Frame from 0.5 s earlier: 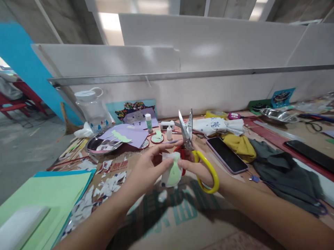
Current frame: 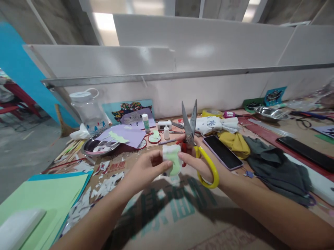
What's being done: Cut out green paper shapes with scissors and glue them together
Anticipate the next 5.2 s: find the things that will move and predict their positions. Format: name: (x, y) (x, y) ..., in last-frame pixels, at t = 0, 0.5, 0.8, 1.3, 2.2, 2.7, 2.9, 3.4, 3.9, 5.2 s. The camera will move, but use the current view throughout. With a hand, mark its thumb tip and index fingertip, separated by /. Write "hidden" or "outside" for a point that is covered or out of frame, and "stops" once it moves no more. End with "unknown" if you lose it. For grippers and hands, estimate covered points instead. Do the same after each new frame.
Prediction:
yellow and red handled scissors: (192, 146) (198, 149) (198, 149) (197, 147) (196, 155) (184, 161) (181, 170) (179, 172) stops
green and white paper piece: (172, 160) (172, 158) (171, 159) (171, 158) (171, 151) (154, 137) (147, 135) (154, 141) (154, 141) (152, 136)
left hand: (177, 162)/(175, 158) (175, 160)/(171, 160) (173, 159)/(169, 161) (174, 159)/(169, 154) (174, 157)/(173, 155) (157, 148)/(155, 153) (152, 144)/(151, 149) (158, 149)/(157, 154) (158, 149)/(157, 152) (154, 145)/(153, 148)
right hand: (177, 154)/(177, 141) (178, 158)/(180, 143) (180, 158)/(182, 144) (179, 157)/(178, 143) (177, 163)/(178, 149) (181, 172)/(170, 161) (176, 181)/(168, 169) (175, 186)/(168, 174) (177, 185)/(168, 174) (176, 188)/(166, 174)

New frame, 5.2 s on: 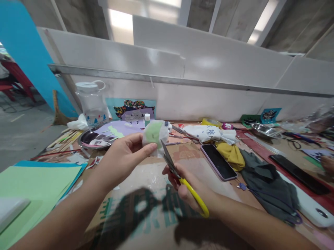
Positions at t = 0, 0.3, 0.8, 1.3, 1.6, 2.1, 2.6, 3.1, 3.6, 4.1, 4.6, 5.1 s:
green and white paper piece: (156, 135) (157, 140) (160, 141) (161, 141) (162, 141) (161, 140) (159, 142) (158, 142) (159, 142) (159, 142) (159, 141) (153, 144)
left hand: (158, 145)/(155, 148) (160, 149)/(158, 142) (162, 151)/(158, 130) (162, 150)/(159, 138) (162, 150)/(156, 153) (163, 149)/(158, 155) (161, 152)/(155, 157) (159, 150)/(151, 156) (160, 150)/(153, 156) (158, 150)/(151, 155) (158, 151)/(152, 154) (161, 150)/(161, 145)
right hand: (176, 191)/(164, 176) (179, 188)/(166, 175) (180, 190)/(165, 177) (179, 193)/(166, 178) (178, 192)/(166, 177) (177, 193)/(165, 177) (180, 193)/(165, 180) (179, 194)/(165, 180) (180, 197)/(166, 181) (182, 197)/(166, 181) (182, 201)/(166, 183) (182, 202)/(165, 182)

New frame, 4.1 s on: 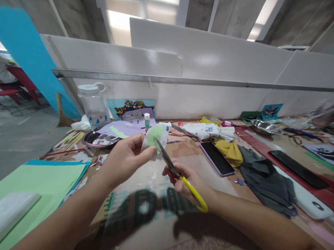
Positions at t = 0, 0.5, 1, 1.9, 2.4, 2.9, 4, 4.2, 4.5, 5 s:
green and white paper piece: (156, 139) (156, 139) (151, 141) (153, 145) (152, 145) (154, 142) (156, 147) (156, 146) (156, 144) (157, 148)
left hand: (156, 147)/(149, 152) (155, 147)/(150, 151) (158, 147)/(158, 142) (159, 153)/(159, 151) (159, 150)/(158, 148) (158, 150)/(155, 148) (160, 155)/(160, 150) (160, 155)/(159, 150) (161, 152)/(159, 147) (159, 151)/(147, 156)

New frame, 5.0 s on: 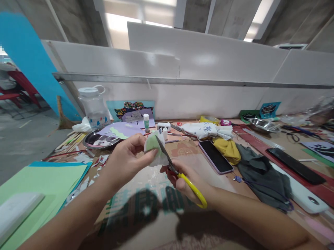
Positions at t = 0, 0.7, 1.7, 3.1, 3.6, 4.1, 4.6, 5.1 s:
left hand: (157, 150)/(146, 154) (160, 152)/(150, 155) (162, 149)/(156, 147) (162, 150)/(153, 152) (161, 151)/(150, 153) (162, 150)/(154, 153) (163, 149)/(160, 147) (160, 149)/(147, 154)

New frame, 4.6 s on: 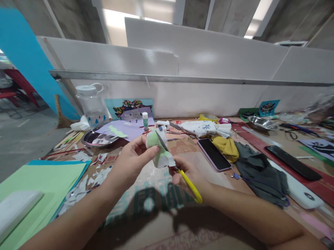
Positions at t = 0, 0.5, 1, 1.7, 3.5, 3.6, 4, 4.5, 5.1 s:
green and white paper piece: (159, 147) (157, 148) (160, 153) (161, 154) (164, 157) (164, 157) (164, 157) (166, 157) (164, 154)
left hand: (161, 146)/(158, 145) (158, 147)/(145, 151) (159, 150)/(147, 153) (159, 151)/(148, 153) (159, 151)/(150, 153) (159, 150)/(150, 153) (159, 150)/(150, 153) (161, 150)/(153, 153) (162, 149)/(153, 152)

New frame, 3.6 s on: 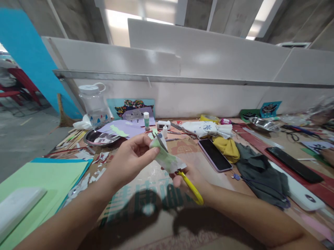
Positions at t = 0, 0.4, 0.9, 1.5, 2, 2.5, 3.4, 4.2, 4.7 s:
green and white paper piece: (165, 156) (165, 156) (167, 156) (166, 154) (161, 157) (162, 155) (168, 164) stops
left hand: (160, 150)/(152, 152) (160, 150)/(152, 152) (163, 149)/(154, 152) (164, 148)/(154, 151) (160, 143)/(153, 146) (161, 142)/(158, 149) (160, 147)/(154, 149) (164, 145)/(154, 150) (161, 145)/(154, 149)
right hand: (174, 184)/(164, 174) (173, 184)/(164, 171) (174, 183)/(162, 170) (172, 184)/(162, 169) (175, 181)/(164, 173) (173, 179)/(164, 172) (172, 182)/(162, 170) (161, 178)/(159, 168) (162, 176)/(161, 168)

